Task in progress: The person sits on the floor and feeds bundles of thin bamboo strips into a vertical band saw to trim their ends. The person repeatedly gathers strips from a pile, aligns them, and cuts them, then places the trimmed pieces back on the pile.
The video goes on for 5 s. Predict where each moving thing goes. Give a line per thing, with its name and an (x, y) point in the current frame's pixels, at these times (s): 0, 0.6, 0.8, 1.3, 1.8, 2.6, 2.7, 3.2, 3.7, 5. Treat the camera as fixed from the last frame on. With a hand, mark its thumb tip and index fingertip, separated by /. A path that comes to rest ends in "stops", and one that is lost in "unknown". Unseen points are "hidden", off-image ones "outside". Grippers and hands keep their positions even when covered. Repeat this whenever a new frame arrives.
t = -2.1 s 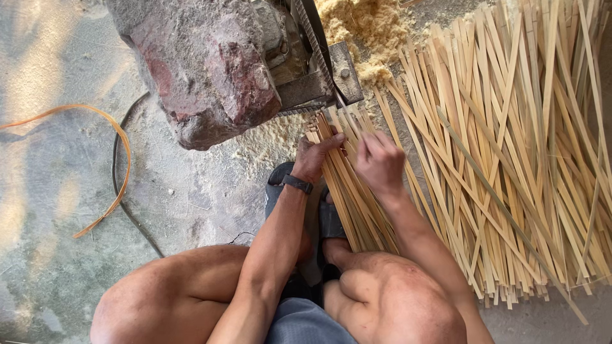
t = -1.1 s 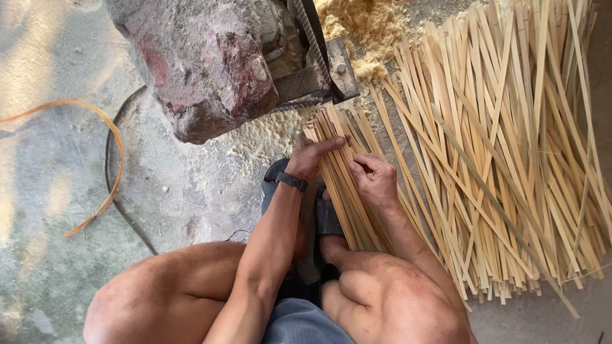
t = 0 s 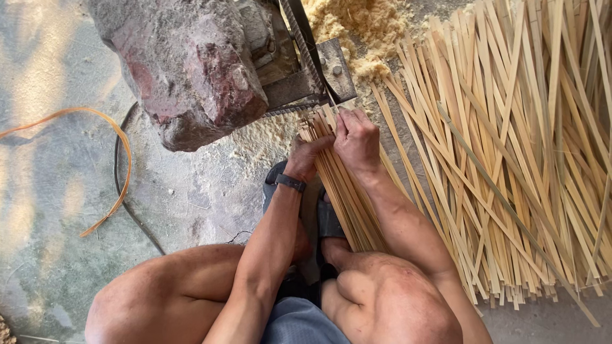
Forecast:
right hand: (339, 118)/(340, 113) (343, 128)/(346, 124) (344, 130)/(346, 123) (359, 151)/(358, 145) (360, 168)/(366, 154) (360, 166)/(367, 155) (355, 173)/(358, 161) (361, 154)/(360, 146) (350, 143)/(353, 140) (340, 126)/(342, 125)

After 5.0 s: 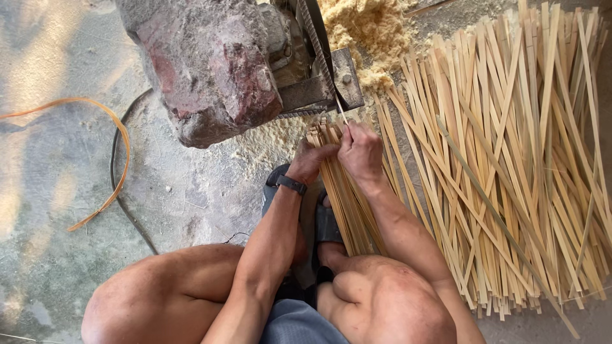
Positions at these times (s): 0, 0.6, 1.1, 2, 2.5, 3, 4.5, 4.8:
right hand: (346, 127)/(347, 126) (351, 133)/(352, 130) (355, 174)/(359, 162) (352, 170)/(361, 156) (345, 125)/(346, 119) (358, 147)/(357, 139) (356, 135)/(356, 130) (359, 171)/(360, 163)

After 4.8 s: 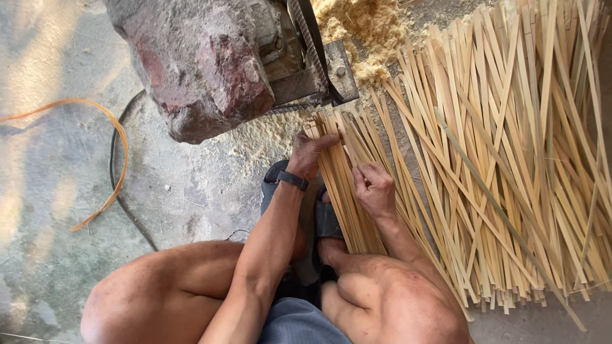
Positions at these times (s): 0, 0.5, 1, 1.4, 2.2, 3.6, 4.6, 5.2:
right hand: (355, 167)/(356, 159) (340, 121)/(341, 113) (351, 138)/(352, 127) (360, 155)/(362, 146) (356, 140)/(355, 136) (358, 153)/(360, 141) (358, 155)/(360, 145) (339, 116)/(340, 114)

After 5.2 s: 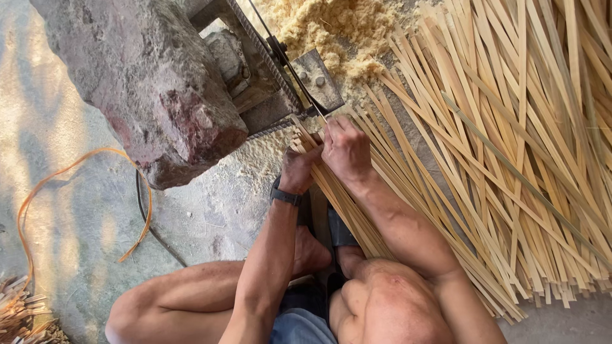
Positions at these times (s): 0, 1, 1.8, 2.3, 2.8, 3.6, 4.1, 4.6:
right hand: (327, 127)/(329, 124) (333, 133)/(334, 131) (338, 143)/(339, 134) (353, 153)/(352, 144) (352, 163)/(357, 151) (355, 171)/(359, 156) (340, 143)/(339, 135) (357, 173)/(360, 160)

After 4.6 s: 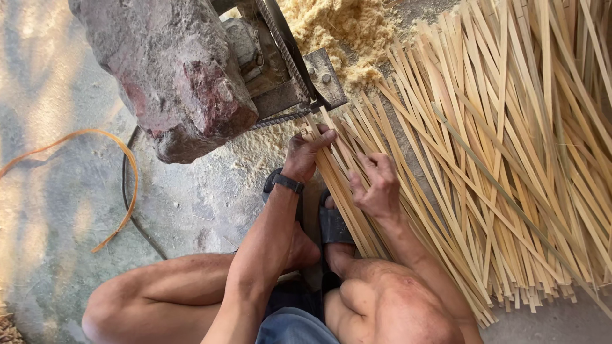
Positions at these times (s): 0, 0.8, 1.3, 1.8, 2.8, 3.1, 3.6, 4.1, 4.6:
right hand: (355, 165)/(359, 153) (344, 141)/(345, 131) (349, 148)/(351, 140) (331, 127)/(333, 123) (346, 144)/(347, 135) (327, 118)/(329, 119) (347, 150)/(349, 141) (352, 153)/(356, 142) (331, 124)/(332, 117)

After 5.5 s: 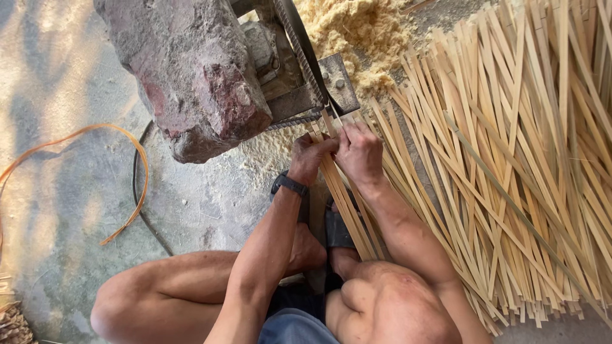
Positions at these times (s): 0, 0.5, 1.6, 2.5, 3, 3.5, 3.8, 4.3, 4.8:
thin bamboo strip: hidden hidden hidden hidden hidden (349, 146) (347, 128) hidden hidden
thin bamboo strip: hidden hidden hidden hidden hidden hidden hidden (353, 158) (345, 129)
right hand: (344, 128)/(345, 123) (355, 146)/(358, 140) (343, 129)/(346, 125) (343, 125)/(345, 122) (352, 143)/(355, 137) (363, 171)/(368, 161) (350, 138)/(352, 129) (361, 174)/(364, 166) (349, 137)/(351, 132)

